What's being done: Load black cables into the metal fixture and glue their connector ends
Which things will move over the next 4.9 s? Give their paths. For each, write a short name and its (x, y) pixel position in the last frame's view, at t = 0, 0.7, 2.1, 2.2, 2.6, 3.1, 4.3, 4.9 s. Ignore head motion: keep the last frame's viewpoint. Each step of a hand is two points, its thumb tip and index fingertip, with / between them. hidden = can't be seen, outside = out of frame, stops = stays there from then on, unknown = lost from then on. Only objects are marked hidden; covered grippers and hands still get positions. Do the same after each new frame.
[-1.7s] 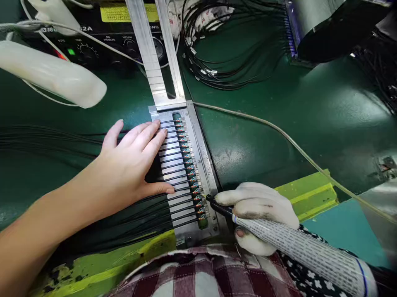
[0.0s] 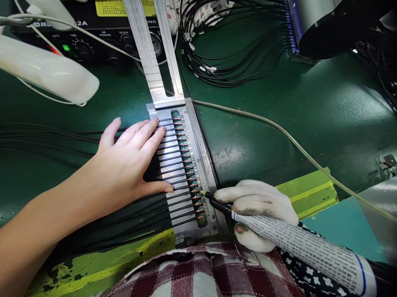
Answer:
glue dispenser syringe pen: (298, 243) (310, 264) (308, 264) (308, 264) (307, 262) (307, 259) (315, 278) (318, 282)
right hand: (235, 224)/(232, 218) (244, 241)/(237, 231) (241, 240)/(236, 232) (239, 242)/(235, 233) (237, 244)/(236, 234) (237, 236)/(235, 229) (239, 249)/(238, 239) (243, 253)/(241, 243)

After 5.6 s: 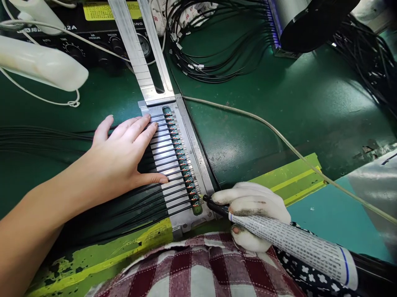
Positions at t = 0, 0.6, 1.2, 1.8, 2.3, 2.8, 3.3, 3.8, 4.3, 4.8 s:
glue dispenser syringe pen: (295, 242) (292, 236) (304, 248) (299, 254) (302, 257) (303, 257) (302, 257) (298, 251) stops
right hand: (230, 228)/(229, 220) (229, 222)/(227, 213) (238, 232)/(235, 223) (232, 236)/(228, 226) (236, 237)/(231, 230) (236, 239)/(232, 230) (234, 237)/(232, 230) (234, 233)/(229, 226) stops

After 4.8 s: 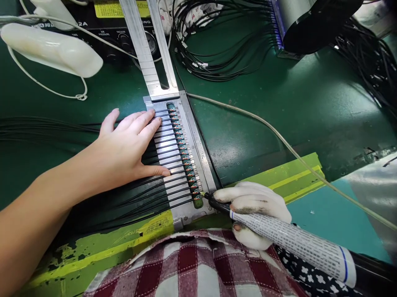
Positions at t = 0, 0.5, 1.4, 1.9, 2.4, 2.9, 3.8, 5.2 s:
glue dispenser syringe pen: (296, 240) (299, 243) (302, 251) (304, 256) (304, 257) (302, 252) (300, 248) (326, 228)
right hand: (233, 224)/(231, 216) (234, 225)/(233, 219) (238, 235)/(233, 226) (240, 235)/(234, 228) (241, 236)/(236, 229) (239, 233)/(233, 227) (237, 231)/(233, 221) (263, 222)/(257, 206)

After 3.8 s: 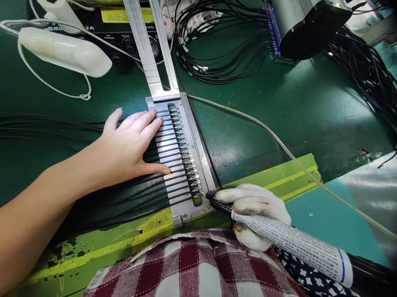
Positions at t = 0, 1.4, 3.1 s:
glue dispenser syringe pen: (295, 240) (318, 220) outside
left hand: (168, 166)/(161, 119) (171, 167)/(162, 119) outside
right hand: (235, 226)/(231, 216) (260, 216)/(255, 201) outside

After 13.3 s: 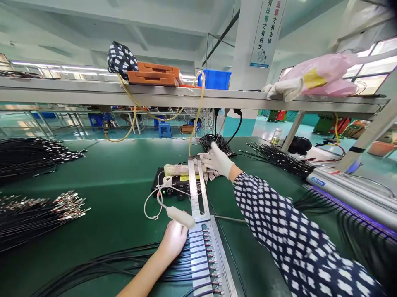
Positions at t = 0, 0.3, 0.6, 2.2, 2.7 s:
bunch of black cables: (115, 262) (115, 262) (109, 293) (135, 264) (135, 264)
left hand: (194, 223)/(191, 220) (152, 278)/(155, 234) (133, 275)/(128, 274) unknown

